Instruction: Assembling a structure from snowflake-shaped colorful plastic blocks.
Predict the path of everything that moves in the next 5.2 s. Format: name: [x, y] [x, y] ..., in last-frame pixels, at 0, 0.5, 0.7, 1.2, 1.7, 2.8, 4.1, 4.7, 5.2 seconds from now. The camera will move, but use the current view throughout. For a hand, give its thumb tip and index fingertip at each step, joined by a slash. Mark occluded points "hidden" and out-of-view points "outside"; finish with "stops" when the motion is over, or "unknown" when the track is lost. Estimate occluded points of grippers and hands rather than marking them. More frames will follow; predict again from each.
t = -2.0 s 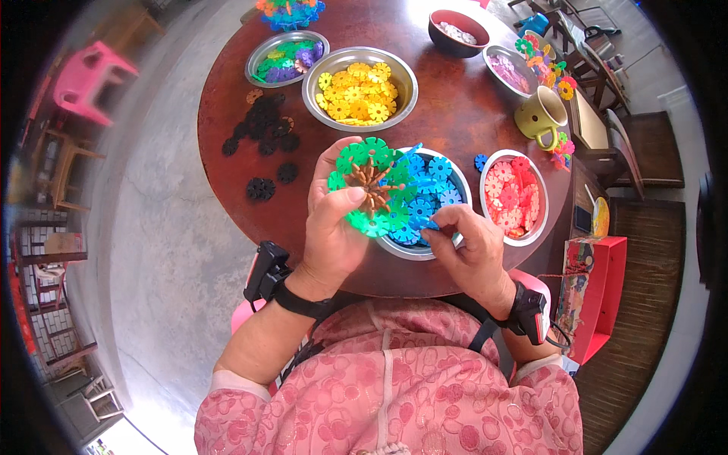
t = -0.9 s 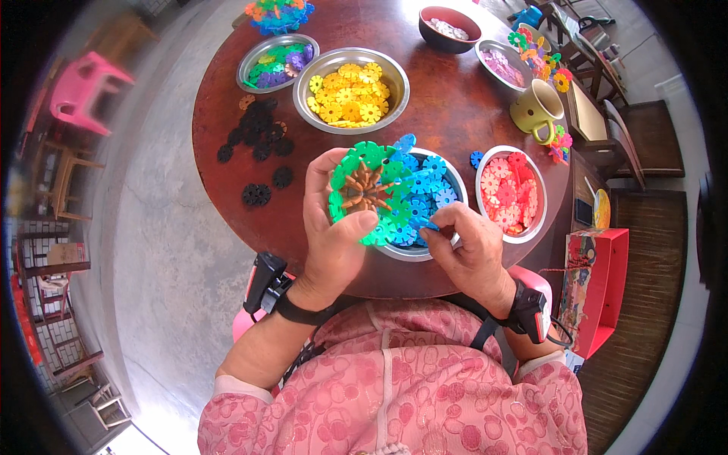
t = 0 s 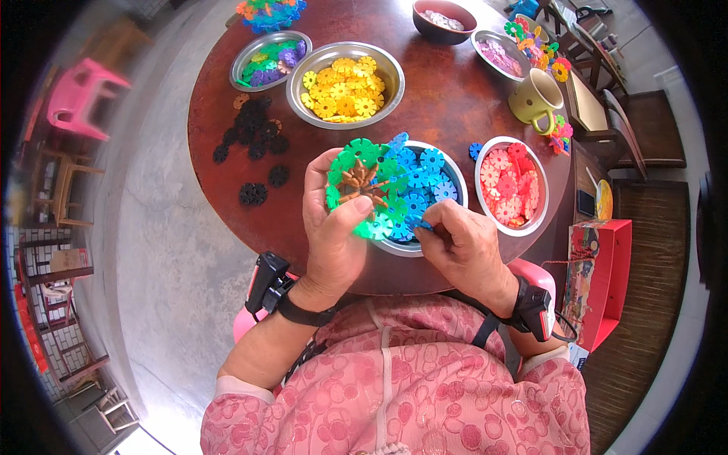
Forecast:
green and brown snowflake block structure: [364, 187] [367, 187] [375, 192] [375, 197] [381, 218] [316, 154] hidden [325, 166] [320, 166]
blue snowflake block: [420, 224] [422, 218] [421, 222] [426, 207] [426, 229] [362, 134] hidden [373, 152] [369, 150]
left hand: [365, 195]/[345, 146] [368, 193]/[354, 145] [376, 195]/[363, 151] [332, 157]/[375, 141] [361, 190]/[385, 164] [254, 143]/[307, 117] unknown
right hand: [425, 230]/[433, 222] [426, 227]/[434, 219] [426, 227]/[433, 220] [433, 216]/[438, 206] [432, 234]/[438, 226] [434, 211]/[430, 195] [414, 158]/[406, 143] [404, 174]/[410, 163] [431, 184]/[428, 164]

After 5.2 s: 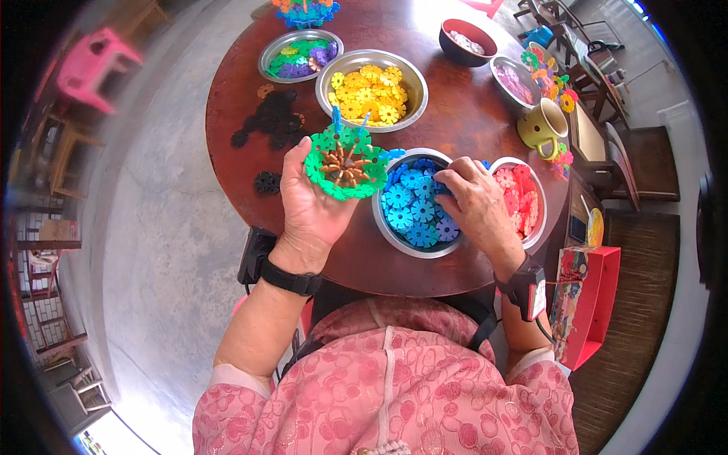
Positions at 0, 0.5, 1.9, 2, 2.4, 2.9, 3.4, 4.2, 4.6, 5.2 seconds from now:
green and brown snowflake block structure: [344, 164] hidden [376, 182] [377, 182] [381, 193] [388, 198] [382, 208] [396, 209] [407, 209] [365, 166]
blue snowflake block: [391, 155] hidden hidden hidden hidden hidden hidden [435, 187] [433, 181] [375, 119]
blue snowflake block: hidden hidden [440, 201] [440, 203] [441, 217] [436, 221] [429, 229] [431, 227] [422, 196] [404, 138]
right hand: [441, 194]/[441, 175] [438, 185]/[437, 162] [446, 207]/[455, 202] [449, 208]/[458, 203] [445, 225]/[456, 218] [443, 229]/[451, 225] [433, 237]/[440, 229] [443, 226]/[447, 221] [462, 208]/[462, 199] [441, 190]/[445, 174]

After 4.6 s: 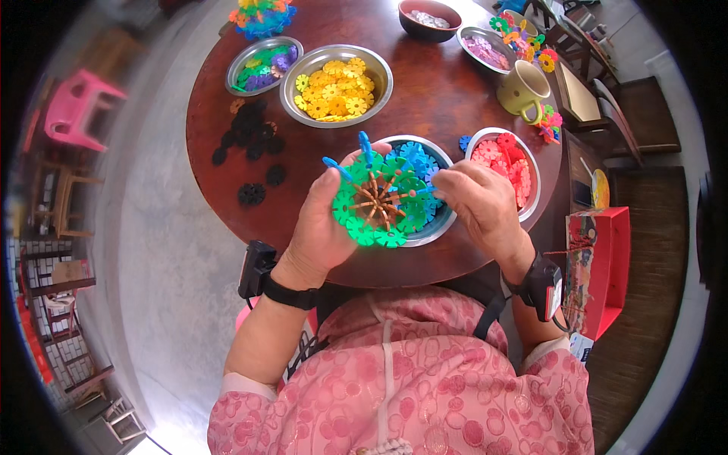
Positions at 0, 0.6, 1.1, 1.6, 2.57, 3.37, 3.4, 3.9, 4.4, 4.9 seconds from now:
green and brown snowflake block structure: [380, 199] [334, 163] [353, 171] [374, 185] [356, 180] [353, 181] [353, 181] [357, 186] [351, 172] [326, 152]
blue snowflake block: [403, 166] [336, 115] [362, 124] [394, 143] [353, 128] [350, 130] [350, 130] [355, 134] [316, 134] [288, 118]
blue snowflake block: [397, 183] [367, 128] [385, 143] [384, 142] [383, 139] [380, 142] [379, 142] [388, 146] [350, 122] [319, 106]
blue snowflake block: hidden hidden [424, 180] [420, 169] [417, 202] [404, 202] [404, 201] [406, 203] [394, 159] [374, 133]
left hand: [320, 153]/[382, 141] [285, 138]/[321, 119] [348, 173]/[341, 125] [390, 210]/[373, 144] [358, 185]/[341, 136] [352, 182]/[341, 136] [353, 183]/[342, 136] [353, 188]/[347, 140] [264, 134]/[341, 116] [243, 137]/[312, 109]
right hand: [441, 189]/[438, 180] [422, 174]/[422, 157] [433, 182]/[434, 171] [434, 170]/[430, 156] [426, 210]/[429, 197] [413, 208]/[417, 201] [412, 209]/[418, 201] [411, 210]/[418, 203] [411, 158]/[410, 144] [448, 162]/[441, 147]

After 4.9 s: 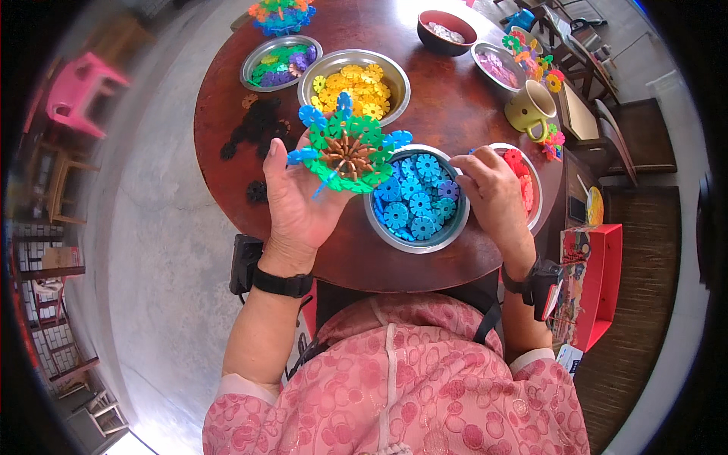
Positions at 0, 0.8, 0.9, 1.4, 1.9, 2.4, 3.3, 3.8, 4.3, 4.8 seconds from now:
green and brown snowflake block structure: [347, 155] [337, 151] [334, 150] [334, 151] [335, 153] [336, 153] [373, 174] [378, 179] [375, 183] [394, 161]
blue snowflake block: [312, 117] [300, 118] [297, 120] [298, 121] [299, 122] [300, 121] [328, 142] [341, 144] [337, 153] [355, 143]
blue snowflake block: [344, 108] [332, 109] [328, 109] [329, 110] [329, 111] [331, 110] [360, 125] [371, 130] [369, 133] [379, 111]
blue snowflake block: [396, 140] [383, 135] [379, 134] [380, 136] [381, 138] [382, 137] [415, 155] [422, 149] [429, 142] [437, 134]
blue snowflake block: hidden hidden hidden hidden hidden [424, 181] [426, 196] [425, 202] [418, 201] [440, 170]
left hand: [266, 131]/[334, 111] [285, 134]/[330, 115] [280, 134]/[328, 115] unknown
right hand: [460, 174]/[454, 159] [441, 202]/[432, 184] [433, 197]/[421, 180] [421, 178]/[422, 175] [406, 190]/[406, 175] [432, 181]/[434, 178] [434, 207]/[444, 200] [435, 210]/[443, 203] [424, 212]/[432, 203] [446, 176]/[451, 167]

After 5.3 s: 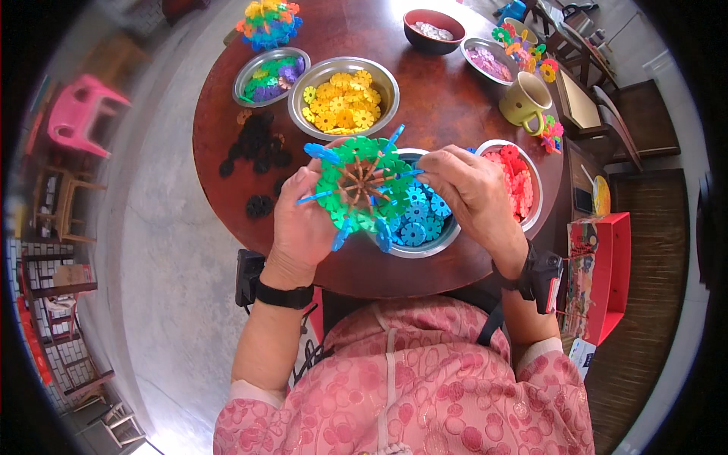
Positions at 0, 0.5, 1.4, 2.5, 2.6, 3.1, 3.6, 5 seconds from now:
green and brown snowflake block structure: [362, 184] [318, 161] [357, 183] [362, 188] [362, 186] [325, 170] [314, 167] [359, 188]
blue snowflake block: [321, 152] [270, 148] [311, 166] [317, 169] [316, 167] [280, 158] [267, 157] [312, 172]
blue snowflake block: [340, 119] [324, 117] [366, 130] [371, 141] [371, 138] [328, 131] [316, 123] [364, 143]
blue snowflake block: [392, 139] [356, 129] [397, 153] [400, 162] [400, 159] [359, 136] [347, 132] [395, 159]
blue snowflake block: [412, 173] [347, 188] [393, 215] [396, 217] [394, 214] [359, 179] [347, 185] [396, 216]
blue snowflake block: hidden hidden [420, 189] [416, 195] [417, 190] [432, 189] [436, 213] [433, 193]
left hand: [297, 158]/[349, 137] [265, 154]/[305, 131] [324, 175]/[346, 137] [337, 176]/[356, 145] [334, 172]/[355, 145] [280, 151]/[328, 138] [263, 150]/[317, 133] [312, 165]/[355, 153]
right hand: [423, 178]/[423, 166] [397, 205]/[394, 192] [425, 196]/[430, 187] [423, 196]/[430, 192] [425, 188]/[430, 188] [449, 183]/[441, 192] [446, 213]/[452, 210] [443, 188]/[440, 187]

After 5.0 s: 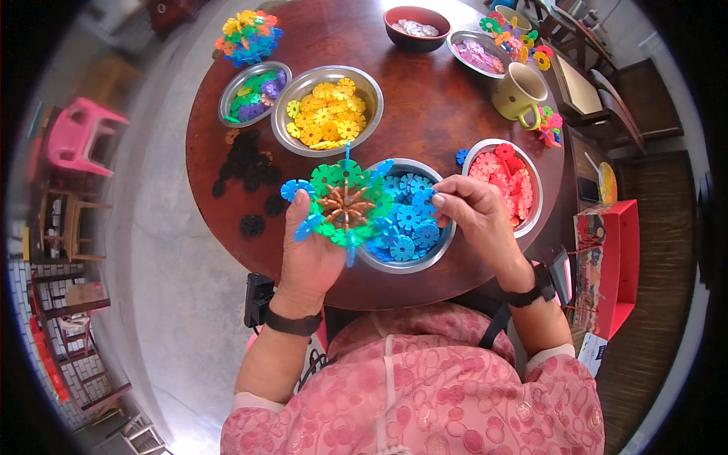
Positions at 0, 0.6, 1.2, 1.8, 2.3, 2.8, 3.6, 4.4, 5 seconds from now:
green and brown snowflake block structure: [346, 204] [357, 213] [364, 215] [356, 226] [353, 231] [354, 229] [371, 203] [357, 207] [346, 183]
blue snowflake block: [297, 191] [310, 205] [317, 201] [313, 214] [308, 216] [310, 217] hidden hidden hidden
blue snowflake block: [347, 157] [361, 158] [371, 165] [367, 177] [375, 182] [372, 181] hidden hidden hidden
blue snowflake block: [381, 171] [395, 178] [395, 188] [394, 199] [403, 211] [400, 206] hidden hidden hidden
blue snowflake block: [386, 229] [400, 242] [405, 246] [391, 262] [385, 274] [387, 268] hidden hidden hidden
blue snowflake block: [424, 201] [419, 210] [418, 213] [407, 228] [406, 239] [401, 234] [418, 220] hidden hidden
left hand: [296, 185]/[340, 166] [317, 201]/[346, 168] [327, 198]/[358, 171] [309, 209]/[359, 174] [303, 215]/[366, 180] [304, 218]/[363, 179] [337, 195]/[369, 168] [325, 200]/[361, 173] [296, 167]/[344, 146]
right hand: [433, 196]/[431, 195] [430, 215]/[434, 206] [431, 219]/[435, 212] [414, 234]/[424, 229] [414, 246]/[415, 231] [408, 242]/[411, 228] [422, 215]/[434, 213] [398, 224]/[410, 226] [400, 179]/[410, 185]

